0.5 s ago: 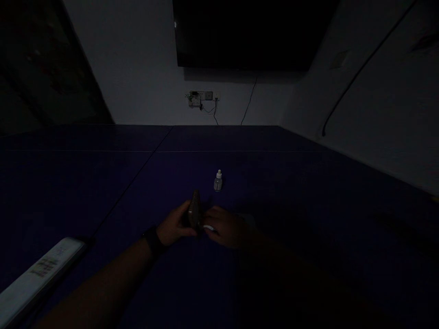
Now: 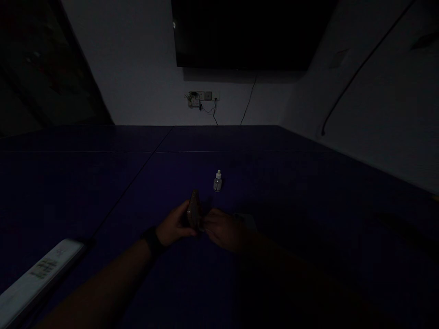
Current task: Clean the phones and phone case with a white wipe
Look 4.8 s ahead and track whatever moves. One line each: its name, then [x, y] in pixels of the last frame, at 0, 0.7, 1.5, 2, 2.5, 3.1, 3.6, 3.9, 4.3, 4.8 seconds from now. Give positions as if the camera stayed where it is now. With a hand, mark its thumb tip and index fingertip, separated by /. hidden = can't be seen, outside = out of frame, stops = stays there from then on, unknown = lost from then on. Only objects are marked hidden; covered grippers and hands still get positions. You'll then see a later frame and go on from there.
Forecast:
phone in patterned case: [194, 210] [195, 211] [206, 219] [200, 219] stops
white wipe: [203, 229] [206, 235] [218, 207] [216, 212] [217, 211] [212, 210] [217, 211] [215, 210] stops
left hand: [196, 236]/[200, 207] [196, 236]/[201, 206] [205, 235]/[200, 207] [189, 241]/[192, 209] stops
right hand: [207, 232]/[202, 235] [207, 235]/[201, 239] [221, 208]/[214, 208] [222, 217]/[213, 216] stops

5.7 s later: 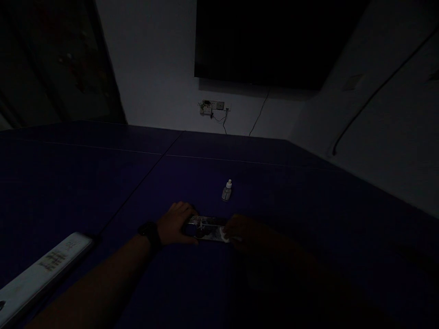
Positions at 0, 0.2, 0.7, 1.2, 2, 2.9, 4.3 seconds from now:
white wipe: [224, 235] [223, 231] [222, 236] [224, 227] [219, 216] [212, 219] [212, 237]
right hand: [231, 239]/[223, 239] [228, 239]/[221, 239] [229, 239]/[222, 240] [229, 235]/[223, 237] [223, 221]/[215, 221] [219, 225]/[212, 225] [218, 241]/[212, 244]

